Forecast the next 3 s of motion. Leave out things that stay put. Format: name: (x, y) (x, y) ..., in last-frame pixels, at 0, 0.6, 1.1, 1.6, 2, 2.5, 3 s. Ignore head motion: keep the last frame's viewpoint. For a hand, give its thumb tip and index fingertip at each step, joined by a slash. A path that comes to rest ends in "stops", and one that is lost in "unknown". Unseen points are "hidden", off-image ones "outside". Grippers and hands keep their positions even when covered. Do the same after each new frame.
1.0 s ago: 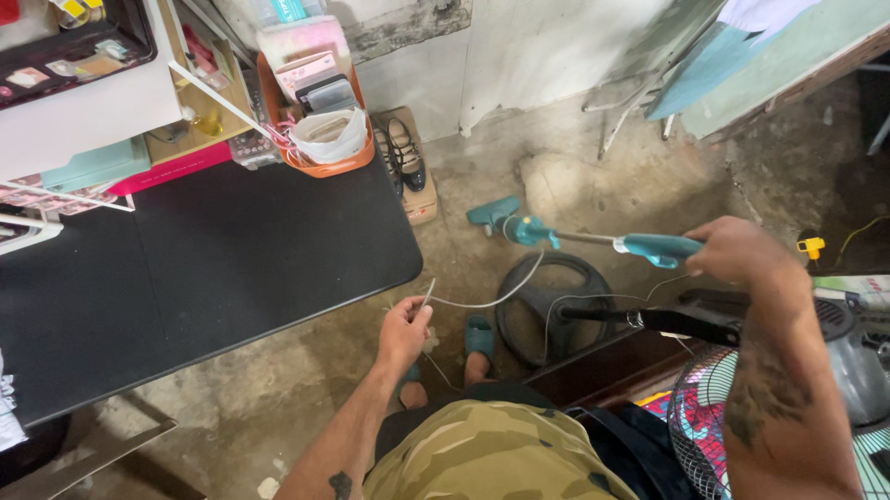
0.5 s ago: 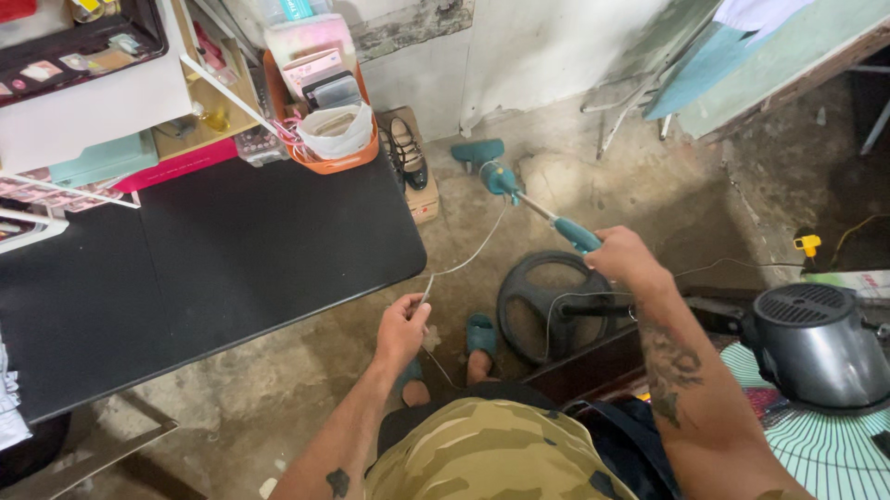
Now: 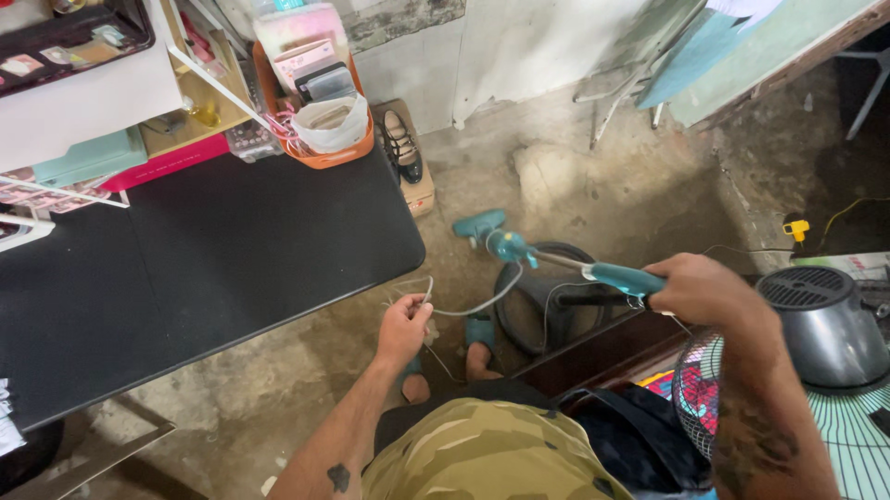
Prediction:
teal stick vacuum cleaner: (548, 257) (509, 210) (524, 242) (513, 223) (484, 188) (494, 214) (504, 210)
grey power cord: (428, 292) (442, 279) (430, 286) (425, 282) (411, 281) (409, 285) (418, 282)
left hand: (430, 304)/(431, 298) (441, 294)/(444, 286) (429, 301)/(429, 294) (427, 296)/(428, 289) (413, 298)/(413, 290) (412, 300)/(412, 293) (423, 295)/(423, 288)
right hand: (660, 301)/(639, 283) (578, 281)/(570, 260) (620, 297)/(602, 276) (603, 279)/(589, 256) (546, 244)/(543, 231) (572, 269)/(562, 249) (585, 249)/(579, 235)

